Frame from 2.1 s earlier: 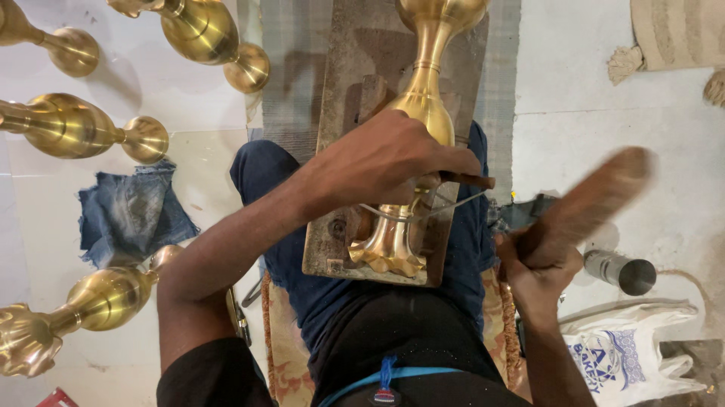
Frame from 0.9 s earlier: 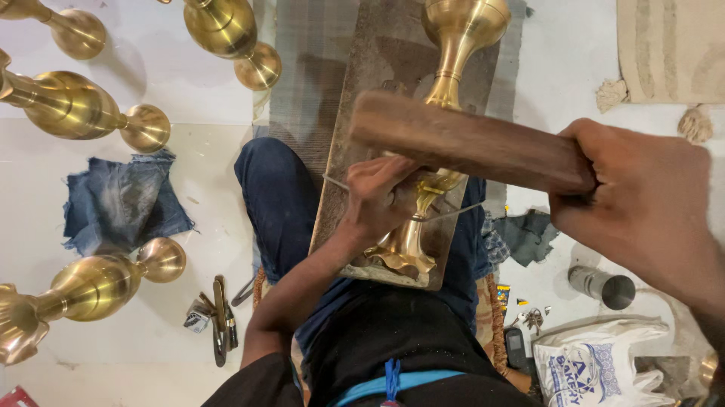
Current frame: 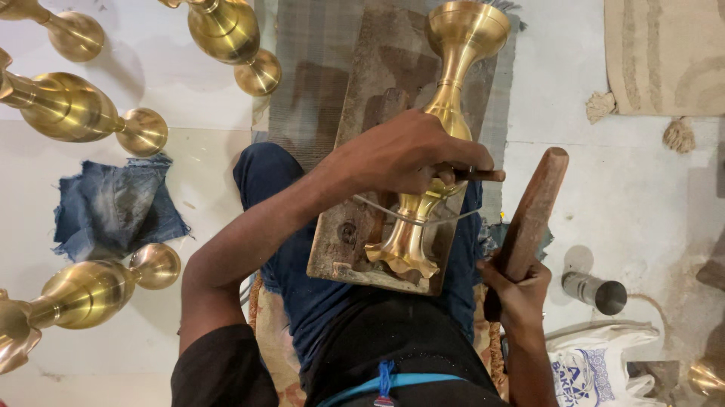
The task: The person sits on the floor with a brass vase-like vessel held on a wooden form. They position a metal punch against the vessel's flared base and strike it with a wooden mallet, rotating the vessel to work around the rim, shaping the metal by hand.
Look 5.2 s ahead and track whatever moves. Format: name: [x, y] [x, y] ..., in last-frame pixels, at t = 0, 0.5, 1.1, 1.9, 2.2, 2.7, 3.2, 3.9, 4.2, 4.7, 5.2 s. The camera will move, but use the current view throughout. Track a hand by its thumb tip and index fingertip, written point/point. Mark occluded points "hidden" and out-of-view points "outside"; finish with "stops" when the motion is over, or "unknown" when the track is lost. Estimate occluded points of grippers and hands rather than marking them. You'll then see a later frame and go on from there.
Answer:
wooden mallet stick: [528, 226] [536, 211] [538, 156] [486, 143] [479, 159] [512, 197] [573, 178] [512, 169] [509, 148] [471, 119] [450, 112]
metal punch: [478, 174] [473, 181] [459, 169] [424, 164] [434, 165] [451, 168] [469, 170] [454, 164] [448, 161] [419, 156] [418, 148]
left hand: [442, 175]/[488, 166] [428, 173]/[483, 167] [421, 188]/[453, 158] [409, 166]/[421, 155] [419, 173]/[434, 163] [421, 181]/[462, 163] [436, 182]/[475, 159] [433, 193]/[451, 162] [419, 176]/[443, 153] [411, 161]/[419, 147] [410, 160]/[416, 144]
right hand: [484, 265]/[496, 261] [523, 242]/[534, 235] [534, 217]/[546, 199] [562, 189]/[577, 161] [547, 204]/[556, 175] [531, 234]/[546, 221] [517, 228]/[529, 220] [534, 208]/[547, 191] [547, 205]/[558, 184] [542, 176]/[554, 150] [540, 180]/[546, 149]

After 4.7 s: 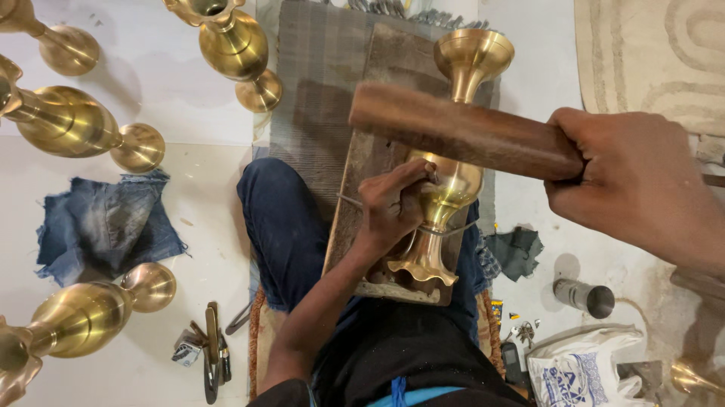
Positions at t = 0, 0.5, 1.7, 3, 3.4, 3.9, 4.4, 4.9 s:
wooden mallet stick: [481, 136] [463, 129] [548, 185] [457, 134] [452, 129] [384, 281] [408, 251] [475, 226]
metal punch: [431, 170] [429, 162] [462, 178] [422, 167] [413, 170] [354, 167] [369, 178] [397, 171]
brass vase with fluted rim: [451, 175] [451, 175] [451, 175] [451, 175] [451, 175] [440, 162] [459, 170] [445, 161]
left hand: [422, 175]/[432, 162] [420, 174]/[427, 159] [427, 184]/[467, 160] [414, 170]/[416, 148] [411, 159]/[402, 140] [374, 174]/[362, 155] [383, 186]/[371, 164] [412, 196]/[404, 167]
right hand: [549, 187]/[559, 164] [548, 190]/[553, 162] [564, 220]/[575, 203] [537, 162]/[541, 139] [515, 141]/[520, 114] [448, 299]/[442, 268] [441, 281]/[450, 260] [433, 270]/[439, 264]

